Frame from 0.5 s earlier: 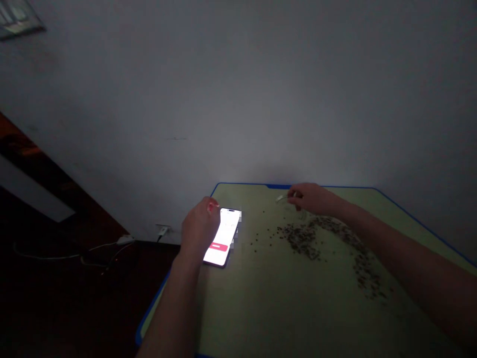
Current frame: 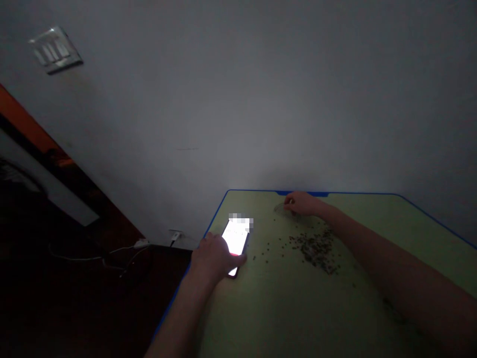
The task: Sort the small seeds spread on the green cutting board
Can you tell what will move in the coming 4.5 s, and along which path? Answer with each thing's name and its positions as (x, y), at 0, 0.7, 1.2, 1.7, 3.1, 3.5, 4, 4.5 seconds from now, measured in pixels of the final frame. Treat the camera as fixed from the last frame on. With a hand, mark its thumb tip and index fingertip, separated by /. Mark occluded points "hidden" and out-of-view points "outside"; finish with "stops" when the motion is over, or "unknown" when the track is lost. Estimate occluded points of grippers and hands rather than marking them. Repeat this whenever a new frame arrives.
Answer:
smartphone with lit screen: (236, 245) (231, 211) stops
clear plastic scraper: (282, 209) (263, 225) (251, 259) (239, 260) (254, 272) (276, 279) (285, 302) (277, 291)
left hand: (246, 257)/(222, 247) (237, 205)/(220, 206) (209, 198)/(208, 210) (200, 214)/(195, 226) (204, 216)/(197, 227) stops
right hand: (283, 209)/(283, 206) (263, 222)/(265, 221) (253, 250)/(251, 251) (240, 252)/(239, 253) (253, 267)/(255, 271) (279, 272)/(284, 279) (283, 291)/(292, 299) (275, 280)/(281, 288)

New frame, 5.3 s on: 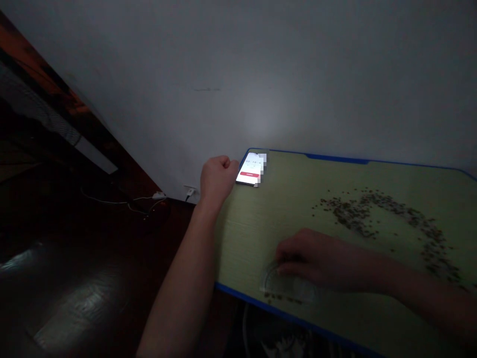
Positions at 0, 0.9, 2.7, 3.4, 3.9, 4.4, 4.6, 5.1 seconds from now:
clear plastic scraper: (285, 284) (298, 304) (395, 179) (330, 165) (306, 177) (315, 175) (326, 191) (310, 192)
pile of small seeds: (376, 214) (376, 214) (376, 214) (376, 214) (374, 218) (400, 222) (407, 228) (413, 199)
right hand: (280, 270)/(286, 277) (297, 296)/(301, 303) (393, 177)/(394, 176) (331, 164)/(330, 161) (302, 172)/(302, 173) (317, 175)/(314, 178) (328, 184)/(321, 185) (312, 187)/(304, 184)

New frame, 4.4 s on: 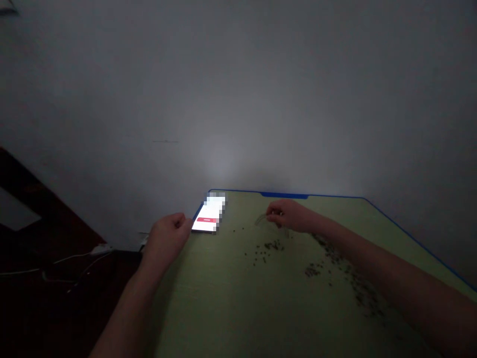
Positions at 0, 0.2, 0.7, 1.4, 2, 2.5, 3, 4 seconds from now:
clear plastic scraper: (267, 220) (277, 234) (264, 238) (301, 240) (238, 229) (263, 242) (259, 271) outside
pile of small seeds: (334, 261) (337, 268) (330, 244) (332, 259) stops
right hand: (268, 220)/(267, 222) (277, 228)/(273, 228) (265, 232)/(259, 229) (298, 227)/(294, 228) (235, 222)/(238, 222) (259, 235)/(257, 237) (256, 258)/(255, 258) outside

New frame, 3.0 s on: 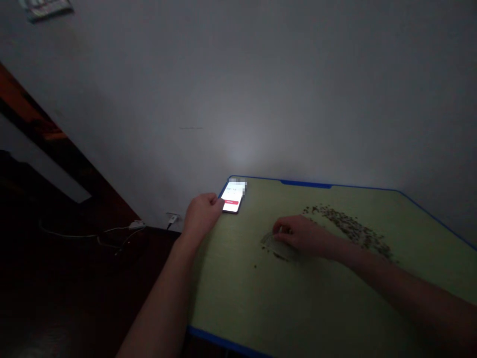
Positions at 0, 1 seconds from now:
clear plastic scraper: (278, 247) (271, 336)
right hand: (276, 236)/(274, 236) (272, 322)/(269, 325)

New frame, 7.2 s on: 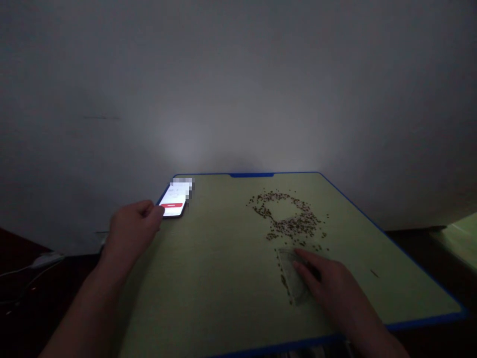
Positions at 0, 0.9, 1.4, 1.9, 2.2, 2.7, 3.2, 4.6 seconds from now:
clear plastic scraper: (292, 273) (287, 248) (258, 224) (254, 261) (299, 289) (277, 299) (251, 287) (292, 311)
left hand: (159, 210)/(153, 223) (162, 211)/(152, 225) (162, 214)/(152, 226) (163, 214)/(154, 227) (164, 216)/(155, 228) (164, 217)/(156, 229) (167, 216)/(156, 229) (169, 218)/(159, 230)
right hand: (298, 263)/(292, 251) (285, 232)/(278, 228) (257, 218)/(252, 216) (255, 250)/(248, 247) (305, 290)/(295, 279) (280, 288)/(275, 275) (251, 268)/(242, 265) (299, 299)/(293, 290)

